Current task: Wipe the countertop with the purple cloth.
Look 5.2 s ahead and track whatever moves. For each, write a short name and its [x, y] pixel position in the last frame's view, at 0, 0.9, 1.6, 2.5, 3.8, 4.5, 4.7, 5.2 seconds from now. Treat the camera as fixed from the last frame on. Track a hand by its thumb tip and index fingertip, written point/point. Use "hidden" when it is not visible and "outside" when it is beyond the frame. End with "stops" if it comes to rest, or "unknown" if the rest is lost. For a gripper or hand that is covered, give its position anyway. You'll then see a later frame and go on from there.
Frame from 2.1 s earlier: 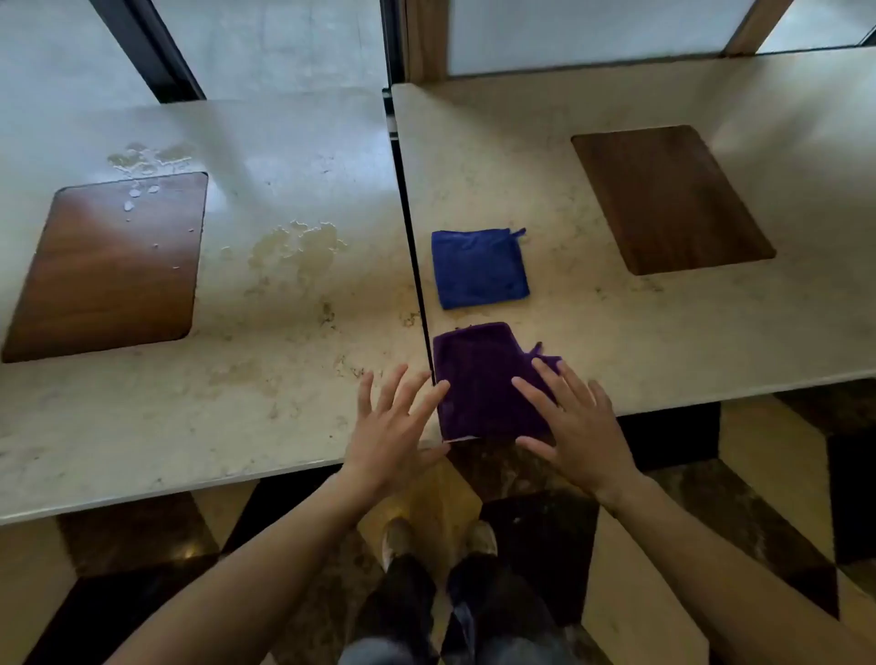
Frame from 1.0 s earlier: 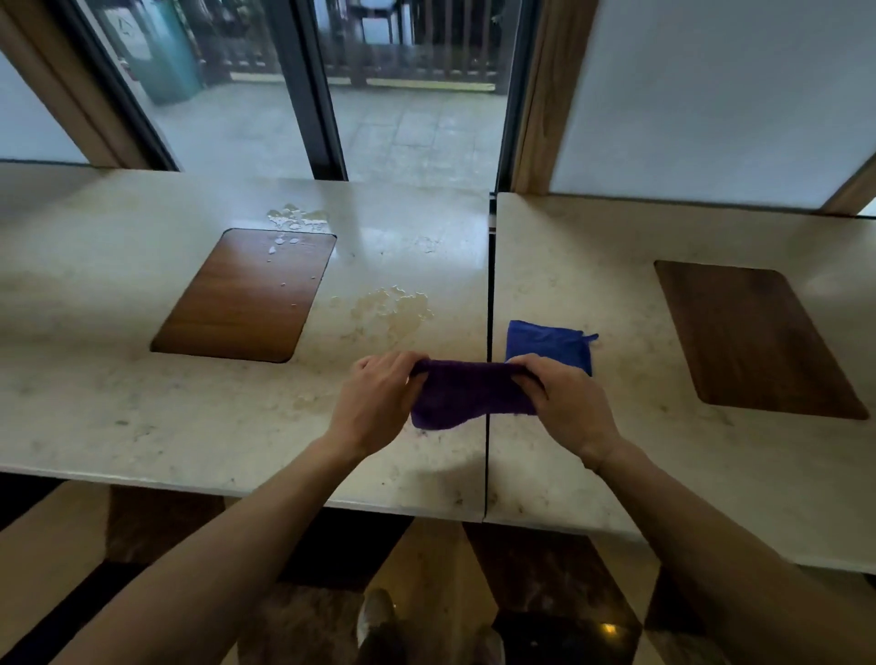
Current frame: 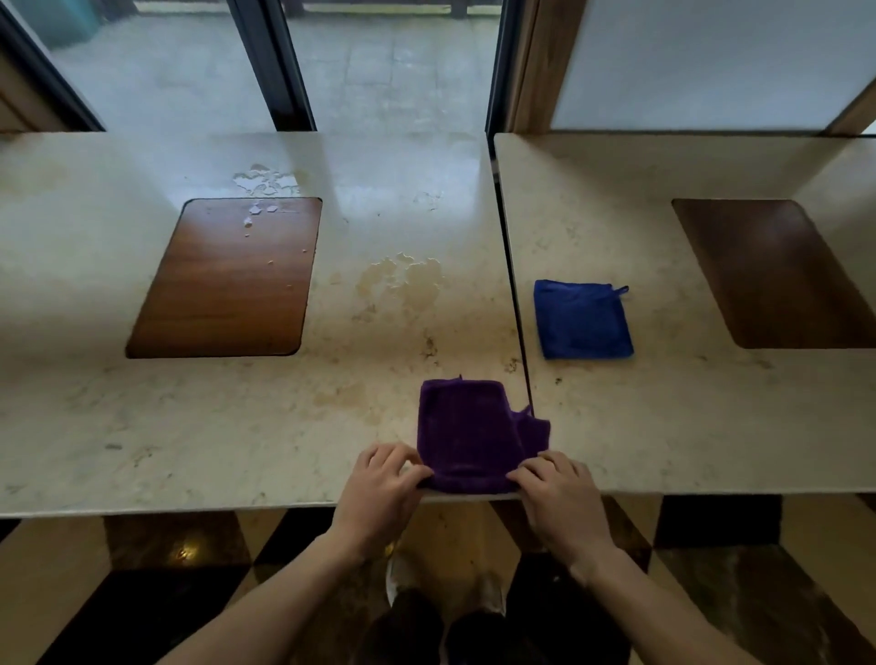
purple cloth: [476, 437] [476, 446] [461, 256] [416, 229] [387, 142] [344, 361] [283, 445] [303, 242]
left hand: [421, 494]/[427, 477] [327, 379]/[320, 360] [294, 285]/[284, 263] [294, 284]/[284, 261] [297, 295]/[287, 265] [277, 293]/[277, 272] [205, 297]/[203, 280] [160, 253]/[156, 235]
right hand: [520, 496]/[512, 482] [425, 478]/[443, 422] [417, 247]/[441, 226] [382, 238]/[388, 216] [350, 138]/[361, 128] [310, 371]/[319, 343] [240, 461]/[253, 435] [275, 232]/[282, 214]

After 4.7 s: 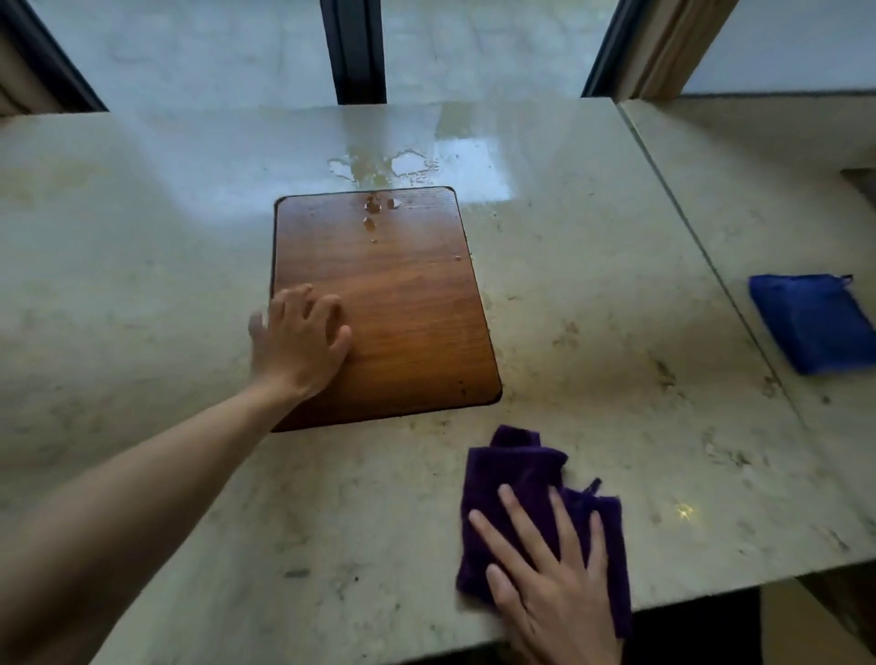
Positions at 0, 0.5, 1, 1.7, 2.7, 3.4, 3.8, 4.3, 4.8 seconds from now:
purple cloth: [539, 531] [446, 241] [389, 111] [438, 488] [327, 118] [317, 390] [258, 603] [253, 228] [235, 123]
left hand: [346, 327]/[333, 302] [262, 270]/[245, 245] [267, 276]/[248, 250] [260, 279]/[245, 249] [235, 291]/[232, 254] [201, 297]/[189, 265] [68, 357]/[72, 316] [69, 331]/[77, 299] [80, 343]/[78, 296]
right hand: [491, 563]/[478, 517] [412, 232]/[411, 207] [358, 99]/[353, 94] [376, 536]/[379, 483] [286, 117]/[291, 100] [273, 418]/[271, 382] [175, 652]/[197, 591] [199, 219]/[207, 194] [191, 127]/[196, 117]

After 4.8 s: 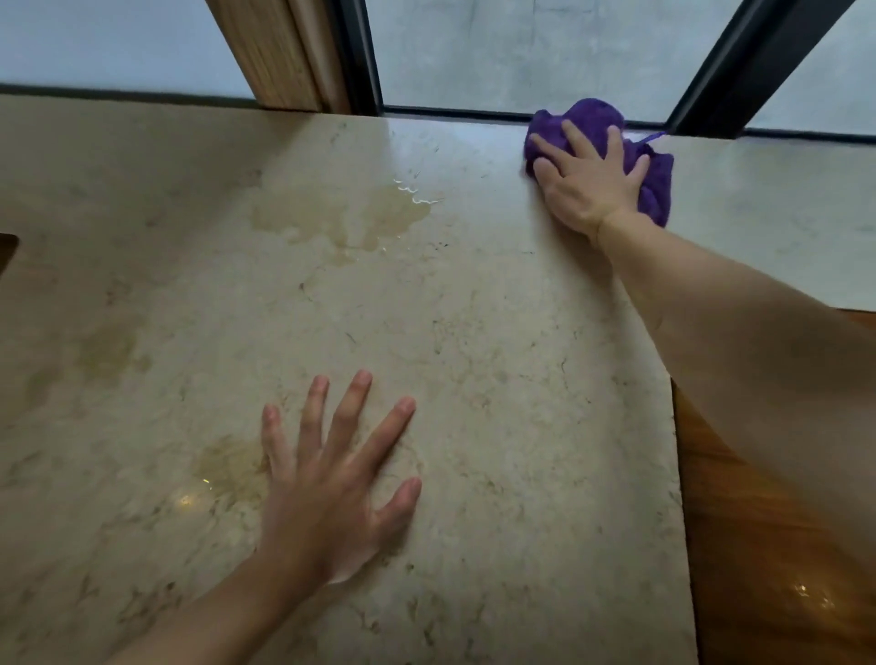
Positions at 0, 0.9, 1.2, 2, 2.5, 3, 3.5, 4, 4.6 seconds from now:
purple cloth: [598, 162] outside [537, 465] [450, 252] outside outside [435, 150] [312, 494] outside
left hand: [409, 479]/[401, 402] [418, 480]/[410, 404] [413, 487]/[405, 409] [415, 484]/[406, 407] [188, 467]/[204, 384] [158, 489]/[180, 411] [165, 484]/[180, 405] [161, 463]/[179, 386] [154, 478]/[174, 397]
right hand: [540, 163]/[533, 141] outside [470, 443]/[477, 395] [393, 260]/[387, 232] outside [258, 656]/[297, 576] [377, 147]/[381, 122] [243, 509]/[256, 451] outside

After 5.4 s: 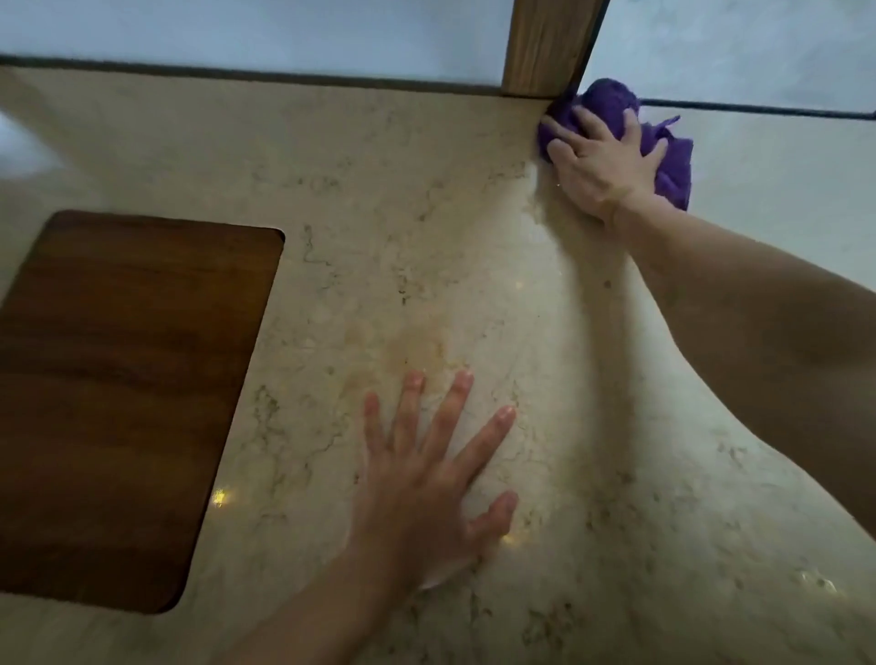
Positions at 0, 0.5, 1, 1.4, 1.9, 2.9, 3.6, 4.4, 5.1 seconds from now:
purple cloth: [613, 144] [655, 616] outside [554, 341] [485, 144] outside [449, 113] outside [289, 489]
left hand: [502, 489]/[498, 408] [488, 478]/[477, 402] [382, 413]/[373, 336] [330, 398]/[332, 322] [335, 398]/[332, 322] [334, 392]/[335, 320] [305, 374]/[303, 345] [167, 399]/[174, 368] [153, 365]/[168, 320]
right hand: [553, 146]/[541, 128] outside/[545, 592] outside [481, 326]/[484, 283] [422, 155]/[417, 135] outside [391, 109]/[398, 90] outside [209, 466]/[223, 414]

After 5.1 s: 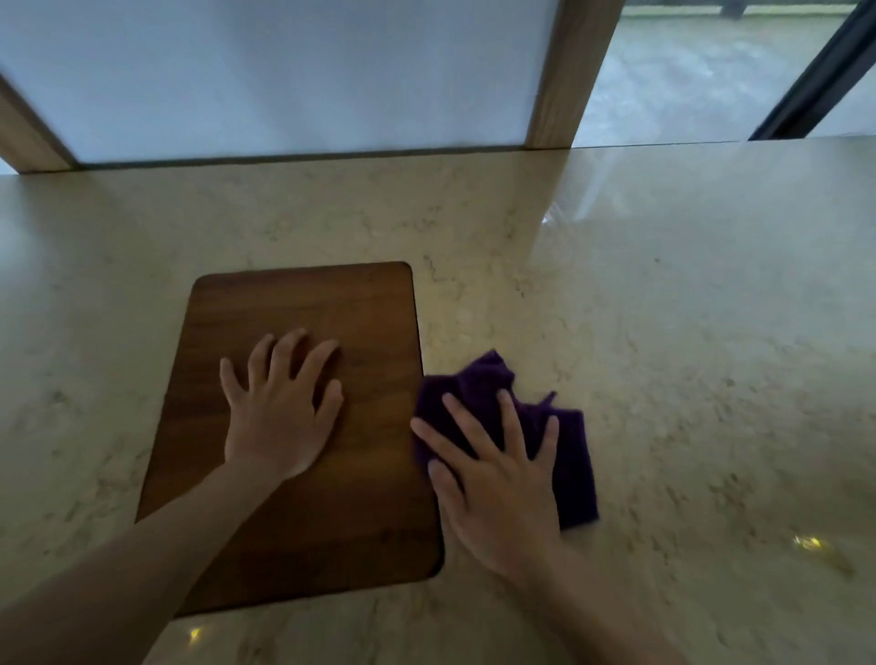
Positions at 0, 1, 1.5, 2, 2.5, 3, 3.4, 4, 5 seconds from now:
purple cloth: [502, 441] [559, 321] outside outside outside outside hidden hidden hidden
left hand: [338, 381]/[330, 346] [336, 375]/[322, 343] [535, 504]/[509, 443] outside outside outside unknown
right hand: [431, 440]/[421, 402] [516, 350]/[496, 322] outside outside outside outside unknown

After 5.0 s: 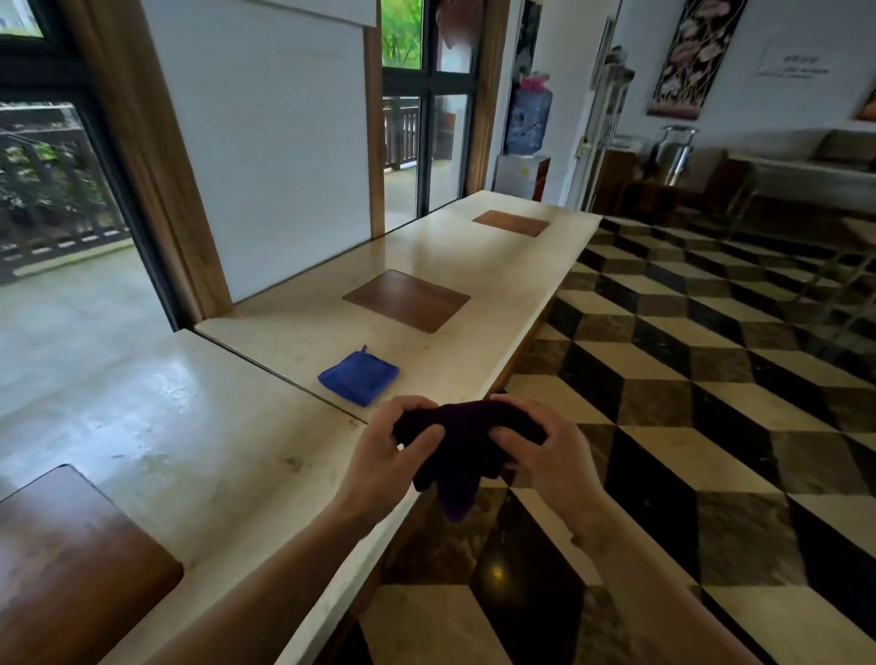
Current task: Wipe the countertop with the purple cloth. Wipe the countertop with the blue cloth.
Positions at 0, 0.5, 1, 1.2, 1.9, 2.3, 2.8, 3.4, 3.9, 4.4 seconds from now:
purple cloth: [464, 446] [444, 362] [411, 366] [414, 385] [429, 409] stops
blue cloth: [359, 377] [359, 377] [359, 377] [359, 377] [360, 378] [360, 372] [331, 383] [365, 458] [389, 480] [390, 484]
left hand: [434, 426]/[434, 407] [427, 348]/[424, 336] [406, 375]/[401, 361] [419, 402]/[411, 391] [370, 404]/[358, 393] [354, 376]/[351, 378] [296, 379]/[297, 378] [369, 494]/[364, 490] [378, 507]/[366, 508] [221, 531]/[192, 527]
right hand: [495, 425]/[496, 395] [461, 342]/[456, 326] [426, 359]/[415, 344] [432, 377]/[420, 371] [384, 376]/[369, 369] [391, 369]/[381, 366] [343, 347]/[332, 352] [415, 455]/[397, 453] [407, 481]/[381, 470] [367, 510]/[347, 480]

